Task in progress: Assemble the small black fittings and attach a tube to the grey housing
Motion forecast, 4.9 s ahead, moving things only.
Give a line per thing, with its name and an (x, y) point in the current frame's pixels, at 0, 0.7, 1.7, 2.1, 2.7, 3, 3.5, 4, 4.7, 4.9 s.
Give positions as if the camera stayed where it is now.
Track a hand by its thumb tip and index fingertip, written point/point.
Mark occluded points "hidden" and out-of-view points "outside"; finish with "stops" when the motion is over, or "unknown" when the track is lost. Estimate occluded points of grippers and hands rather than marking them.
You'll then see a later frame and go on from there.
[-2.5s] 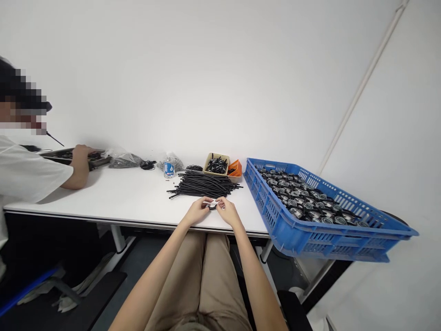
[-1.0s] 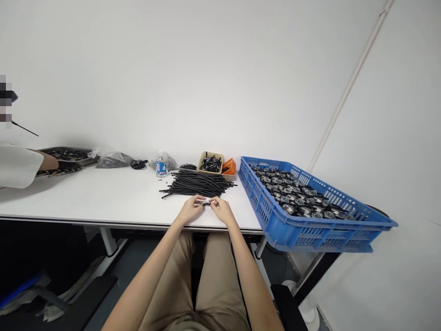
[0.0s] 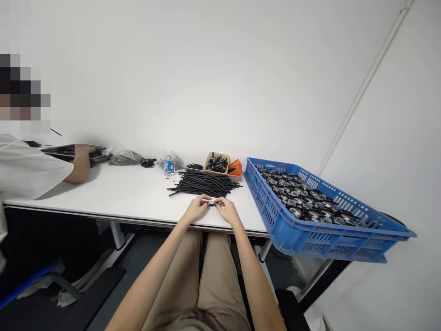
right hand: (218, 205)/(213, 203) (218, 202)/(216, 204) (218, 201)/(221, 209) (218, 201)/(222, 209) (217, 201)/(220, 209) (217, 201)/(221, 209) (218, 200)/(219, 211) stops

